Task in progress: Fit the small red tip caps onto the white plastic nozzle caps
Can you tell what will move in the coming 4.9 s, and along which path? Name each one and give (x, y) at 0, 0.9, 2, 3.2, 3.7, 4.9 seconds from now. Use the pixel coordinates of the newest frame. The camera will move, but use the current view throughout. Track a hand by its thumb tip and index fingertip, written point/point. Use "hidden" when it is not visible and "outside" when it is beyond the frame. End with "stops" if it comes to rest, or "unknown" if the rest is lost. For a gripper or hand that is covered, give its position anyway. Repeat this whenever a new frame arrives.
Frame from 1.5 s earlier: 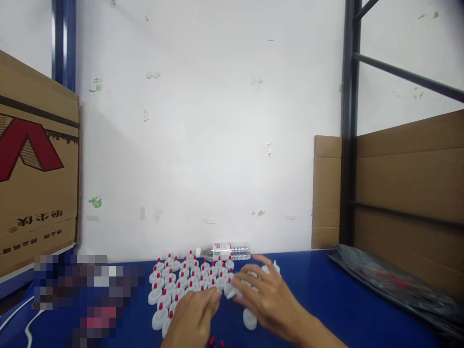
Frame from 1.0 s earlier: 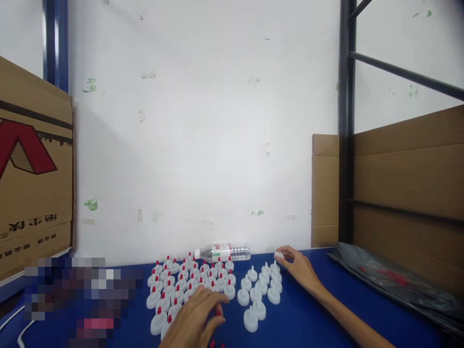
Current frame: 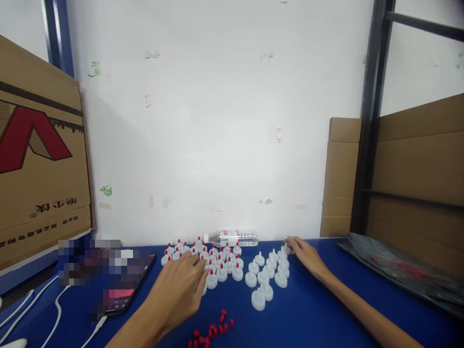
white plastic nozzle cap: (212, 280) (218, 284) (260, 258) (287, 247) hidden hidden
white plastic nozzle cap: hidden hidden hidden (186, 290) (189, 289) (242, 298)
left hand: (203, 270)/(204, 277) (213, 281)/(211, 289) (218, 275)/(210, 304) (172, 280)/(177, 283) (182, 275)/(185, 279) (233, 288)/(222, 312)
right hand: (289, 239)/(285, 243) (288, 235)/(277, 236) (262, 262)/(254, 250) (288, 240)/(285, 250) (291, 233)/(283, 236) (243, 293)/(241, 286)

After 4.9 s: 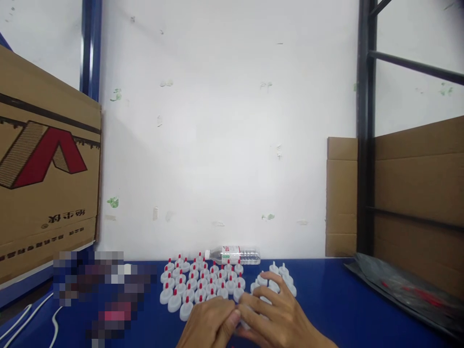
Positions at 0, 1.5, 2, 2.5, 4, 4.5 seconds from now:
white plastic nozzle cap: (244, 320) (265, 266) (266, 272) hidden hidden hidden
white plastic nozzle cap: hidden hidden (189, 310) (225, 297) (291, 256) (290, 266)
left hand: (235, 308)/(223, 335) (214, 312)/(216, 320) (192, 290)/(187, 297) (218, 292)/(217, 302) (199, 289)/(202, 292) (203, 300)/(202, 309)
right hand: (245, 314)/(243, 306) (264, 259)/(267, 267) (265, 254)/(265, 258) (231, 319)/(227, 278) (286, 252)/(288, 254) (291, 262)/(290, 265)

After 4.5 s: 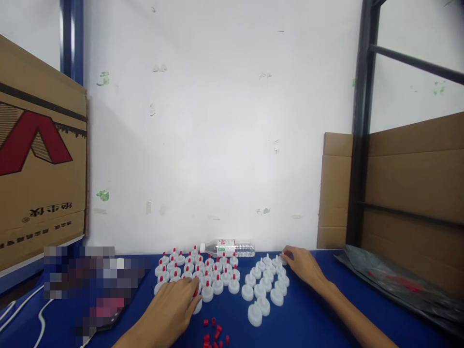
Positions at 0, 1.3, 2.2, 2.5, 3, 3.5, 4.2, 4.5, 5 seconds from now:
white plastic nozzle cap: (196, 304) (289, 238) (292, 259) (293, 263) (293, 268) stops
white plastic nozzle cap: (207, 294) (207, 294) (207, 294) (207, 294) (206, 297) (229, 307) (291, 241) (294, 251) (288, 256)
left hand: (197, 292)/(196, 301) (199, 286)/(202, 297) (201, 287)/(211, 276) (200, 296)/(212, 284) (199, 291)/(203, 294) (217, 305)/(219, 315) (209, 296)/(213, 301) (208, 306)/(216, 302) (213, 309)/(213, 323)
right hand: (284, 254)/(283, 257) (285, 236)/(283, 236) (292, 252)/(292, 256) (289, 247)/(292, 260) (283, 239)/(281, 246) (222, 312)/(219, 306) (285, 239)/(285, 240) (291, 246)/(291, 248) (286, 247)/(286, 258)

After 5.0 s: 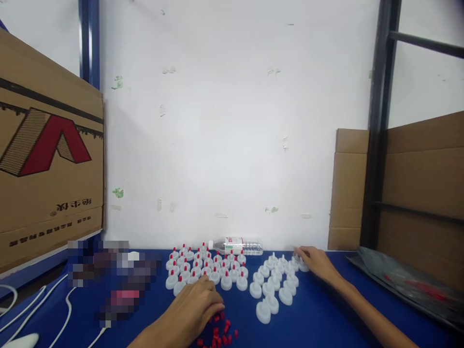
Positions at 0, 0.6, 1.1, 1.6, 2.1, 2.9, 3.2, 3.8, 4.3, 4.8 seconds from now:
white plastic nozzle cap: hidden (213, 282) (213, 284) (236, 303) (236, 298) (287, 255) (285, 257) hidden hidden hidden
small red tip cap: hidden hidden hidden (229, 301) (223, 297) (215, 291) hidden hidden hidden hidden
white plastic nozzle cap: (226, 282) (226, 282) (226, 282) (226, 282) (226, 282) (226, 282) (226, 282) (226, 282) (228, 290) (229, 309)
left hand: (222, 304)/(222, 317) (213, 286)/(219, 294) (216, 286)/(223, 288) (228, 307)/(229, 309) (230, 289)/(220, 314) (215, 295)/(222, 294) (215, 294)/(222, 296) (217, 300)/(221, 311) (211, 282)/(220, 281) (223, 291)/(224, 302)
right hand: (295, 247)/(295, 258) (266, 253)/(260, 252) (243, 294)/(240, 284) (236, 310)/(236, 318) (243, 301)/(237, 314) (284, 249)/(288, 264) (284, 249)/(284, 259) (238, 293)/(227, 279) (225, 306)/(221, 294) (231, 308)/(224, 312)

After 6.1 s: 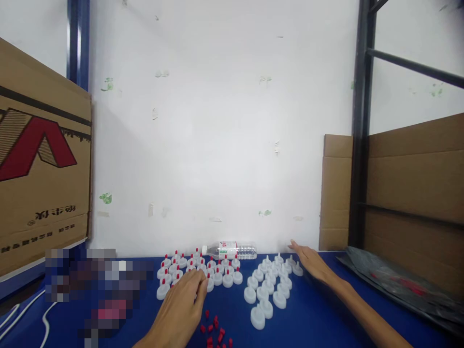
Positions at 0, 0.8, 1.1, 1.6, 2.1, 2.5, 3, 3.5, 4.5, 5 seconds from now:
white plastic nozzle cap: (294, 248) (285, 255) hidden hidden hidden hidden hidden hidden hidden hidden
white plastic nozzle cap: hidden hidden (187, 292) (185, 293) (231, 303) (258, 260) (287, 246) (301, 256) (299, 260) (298, 264)
small red tip cap: hidden hidden hidden hidden (221, 302) (216, 301) (211, 299) (213, 305) hidden hidden
white plastic nozzle cap: hidden hidden hidden hidden hidden hidden hidden hidden (199, 279) (231, 291)
left hand: (206, 278)/(204, 297) (213, 303)/(215, 308) (180, 273)/(184, 275) (178, 285)/(177, 294) (224, 303)/(221, 310) (206, 276)/(202, 303) (212, 301)/(216, 303) (213, 307)/(219, 309) (202, 277)/(202, 281) (216, 286)/(212, 309)
right hand: (291, 243)/(287, 250) (290, 242)/(280, 248) (296, 235)/(287, 242) (266, 252)/(262, 255) (233, 309)/(224, 300) (255, 263)/(249, 258) (283, 241)/(284, 244) (303, 251)/(303, 255) (269, 244)/(266, 237) (234, 295)/(228, 288)

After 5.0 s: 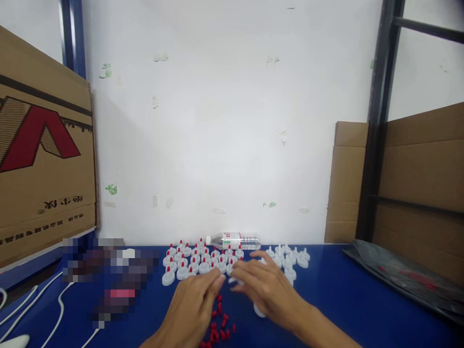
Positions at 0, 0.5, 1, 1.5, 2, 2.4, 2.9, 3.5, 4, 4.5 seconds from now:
white plastic nozzle cap: (235, 279) (267, 251) (250, 252) hidden hidden hidden hidden hidden hidden hidden
white plastic nozzle cap: hidden hidden hidden (192, 278) (200, 269) (232, 280) (234, 285) (263, 244) (265, 249) (259, 247)
small red tip cap: hidden hidden hidden hidden (202, 260) (224, 279) hidden hidden hidden hidden
left hand: (220, 274)/(216, 296) (200, 281)/(201, 287) (202, 290)/(204, 294) (191, 261)/(192, 270) (202, 261)/(201, 269) (224, 282)/(227, 286) (225, 282)/(228, 291) (207, 257)/(200, 284) (202, 271)/(211, 272) (202, 284)/(210, 285)
right hand: (238, 283)/(231, 276) (263, 248)/(264, 247) (248, 251)/(248, 253) (252, 250)/(254, 260) (241, 277)/(236, 282) (234, 289)/(226, 278) (231, 296)/(227, 283) (261, 247)/(255, 242) (261, 243)/(262, 244) (261, 243)/(259, 246)

